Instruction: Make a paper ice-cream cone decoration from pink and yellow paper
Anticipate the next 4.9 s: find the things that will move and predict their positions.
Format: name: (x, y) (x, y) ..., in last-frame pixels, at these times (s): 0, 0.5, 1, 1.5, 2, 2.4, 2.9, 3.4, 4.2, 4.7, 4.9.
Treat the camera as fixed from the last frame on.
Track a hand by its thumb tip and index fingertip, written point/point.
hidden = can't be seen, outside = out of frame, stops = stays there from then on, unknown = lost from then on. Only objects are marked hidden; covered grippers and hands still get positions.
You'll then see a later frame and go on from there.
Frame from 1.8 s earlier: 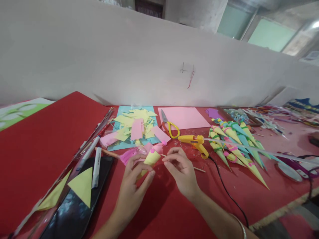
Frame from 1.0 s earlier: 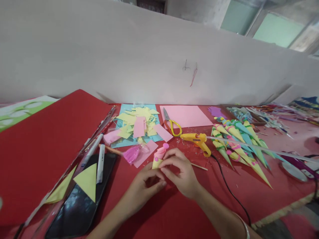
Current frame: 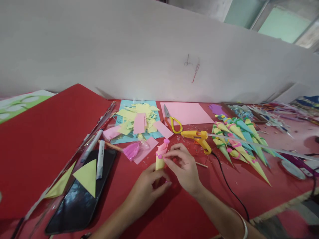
yellow paper cone with pink topping: (160, 161) (161, 161) (161, 161) (161, 161) (160, 158) (159, 157) (157, 157) (155, 156) (161, 159) stops
left hand: (168, 181)/(169, 186) (167, 181)/(168, 186) (168, 181)/(169, 186) (168, 181)/(170, 185) (167, 179)/(168, 185) (167, 178)/(168, 183) (167, 176)/(164, 183) (166, 176)/(164, 181) (170, 180)/(169, 185) stops
right hand: (165, 160)/(162, 158) (164, 158)/(170, 150) (165, 158)/(168, 144) (166, 160)/(168, 146) (166, 157)/(171, 154) (170, 156)/(167, 154) (171, 151)/(169, 149) (173, 149)/(170, 149) (166, 156)/(163, 155) (167, 156)/(165, 154) (166, 156)/(171, 149)

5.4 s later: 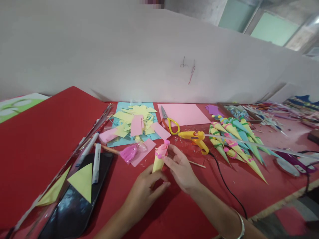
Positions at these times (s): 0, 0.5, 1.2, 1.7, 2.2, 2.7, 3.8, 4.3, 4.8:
yellow paper cone with pink topping: (159, 162) (159, 163) (159, 164) (159, 164) (159, 164) (147, 155) (165, 163) (161, 171) (153, 169)
left hand: (167, 181)/(167, 188) (168, 182)/(168, 188) (170, 183)/(167, 189) (170, 183)/(168, 190) (169, 183)/(168, 188) (157, 166)/(159, 175) (163, 178)/(172, 184) (166, 174)/(159, 162) (165, 173)/(163, 163)
right hand: (163, 157)/(162, 146) (162, 159)/(164, 148) (161, 164)/(164, 148) (161, 161)/(163, 147) (163, 159)/(164, 148) (158, 168)/(158, 156) (170, 155)/(168, 155) (160, 165)/(158, 166) (169, 154)/(164, 162)

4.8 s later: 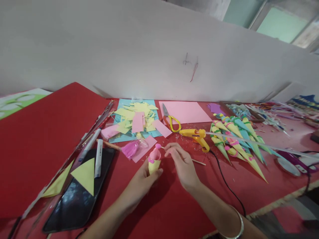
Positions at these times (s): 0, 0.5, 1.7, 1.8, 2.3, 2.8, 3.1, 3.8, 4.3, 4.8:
left hand: (166, 169)/(163, 159) (164, 167)/(161, 163) (165, 168)/(164, 160) (166, 169)/(165, 161) (167, 170)/(166, 167) (168, 170)/(167, 166) (169, 172)/(169, 160) (168, 172)/(168, 169) (167, 170)/(167, 161) unknown
right hand: (169, 151)/(164, 158) (165, 155)/(164, 157) (162, 157)/(160, 155) (161, 159)/(158, 158) (159, 162)/(156, 160) (160, 161)/(158, 155) (160, 161)/(163, 147) (159, 162)/(160, 152) (159, 164)/(159, 152) (156, 167)/(153, 160)

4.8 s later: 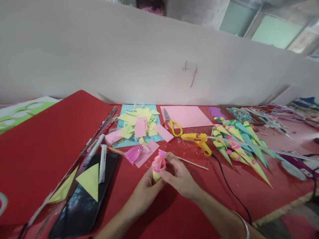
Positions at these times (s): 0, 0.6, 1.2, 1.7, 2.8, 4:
yellow paper cone with pink topping: (158, 172) (168, 157) (166, 174) (159, 171) stops
plastic bag of bright pink clay: (135, 154) (135, 154) (138, 154) (152, 156) (157, 172) (157, 181)
right hand: (160, 172)/(157, 165) (174, 150)/(173, 149) (165, 163)/(167, 157) (167, 160)/(164, 156) (163, 171)/(163, 165) (155, 183)/(150, 178)

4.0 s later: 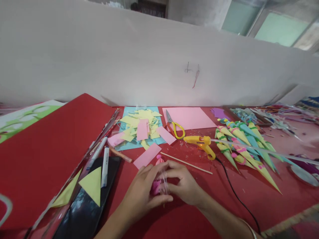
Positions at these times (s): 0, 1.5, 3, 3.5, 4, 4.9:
plastic bag of bright pink clay: (159, 185) (132, 161) (128, 165) stops
left hand: (171, 197)/(168, 166) (137, 160)/(133, 146) (149, 179)/(159, 155) unknown
right hand: (157, 188)/(153, 182) (166, 164)/(165, 161) (135, 225)/(139, 172) (142, 214)/(145, 171) (143, 221)/(144, 170) (179, 179)/(171, 180)

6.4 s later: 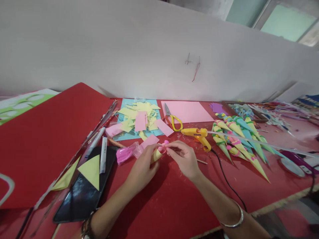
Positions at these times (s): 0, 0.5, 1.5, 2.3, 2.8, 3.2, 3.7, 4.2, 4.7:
plastic bag of bright pink clay: (127, 153) (127, 153) (127, 153) (127, 153) (127, 153) (127, 153) (127, 153) (127, 153) (139, 151)
left hand: (156, 161)/(161, 147) (157, 154)/(158, 146) (162, 156)/(157, 141) (164, 157)/(159, 141) (163, 159)/(160, 142) (163, 158)/(160, 141) (164, 159)/(161, 142) (164, 159)/(161, 142) (145, 151)/(141, 138)
right hand: (168, 150)/(165, 147) (168, 148)/(167, 146) (163, 154)/(160, 154) (161, 155)/(161, 144) (161, 156)/(157, 146) (162, 158)/(156, 145) (162, 157)/(156, 145) (162, 156)/(158, 144) (163, 150)/(162, 144)

